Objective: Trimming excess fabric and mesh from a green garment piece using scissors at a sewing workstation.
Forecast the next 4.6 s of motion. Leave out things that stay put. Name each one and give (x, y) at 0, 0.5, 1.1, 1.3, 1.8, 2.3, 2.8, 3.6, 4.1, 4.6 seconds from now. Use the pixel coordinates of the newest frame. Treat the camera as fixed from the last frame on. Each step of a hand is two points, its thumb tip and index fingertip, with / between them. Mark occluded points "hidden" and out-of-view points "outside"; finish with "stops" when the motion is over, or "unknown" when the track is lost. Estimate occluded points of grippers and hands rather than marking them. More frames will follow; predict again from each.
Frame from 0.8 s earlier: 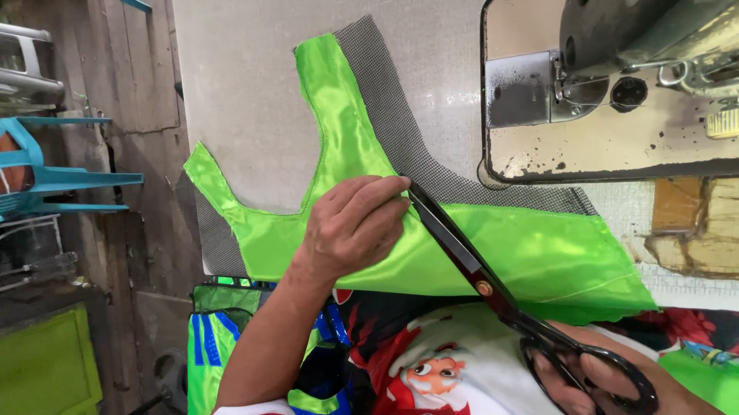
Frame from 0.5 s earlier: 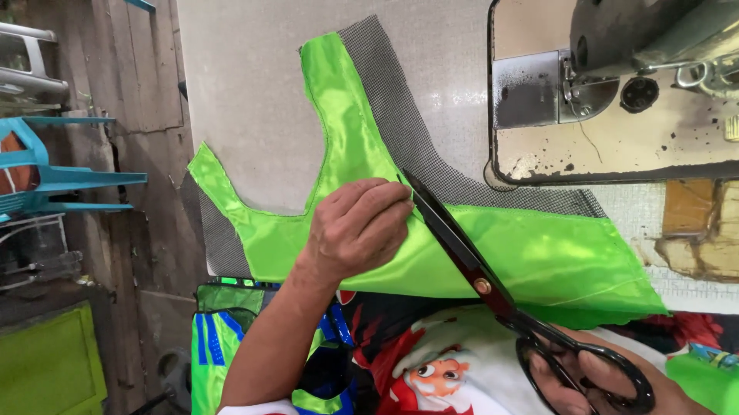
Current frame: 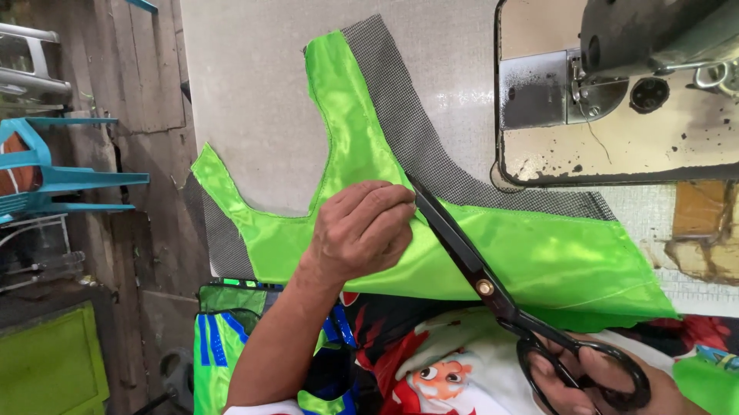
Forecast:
black tailor's scissors: (485, 287) (475, 272) (454, 257) (451, 255) (506, 279) (529, 230) (524, 229) (489, 206) (486, 205) (480, 196)
green satin garment piece with black mesh: (420, 241) (420, 240) (413, 238) (412, 238) (399, 235) (411, 218) stops
thin green fabric strip: hidden hidden hidden hidden (402, 139) (417, 138) (422, 139) (416, 126) (406, 98) (407, 90)
left hand: (396, 205)/(409, 211) (389, 205)/(400, 212) (377, 203)/(386, 210) (375, 203)/(385, 211) (374, 145)/(377, 146) (350, 107)/(356, 62) (415, 145)/(405, 150) (415, 145)/(402, 135) (409, 116)/(390, 109) (412, 107)/(391, 104)
right hand: (583, 352)/(542, 378) (568, 335)/(522, 356) (539, 322)/(496, 343) (532, 322)/(499, 341) (562, 365)/(559, 350) (592, 339)/(615, 288) (572, 340)/(608, 295) (522, 308)/(554, 273) (518, 308)/(546, 276) (509, 298)/(543, 264)

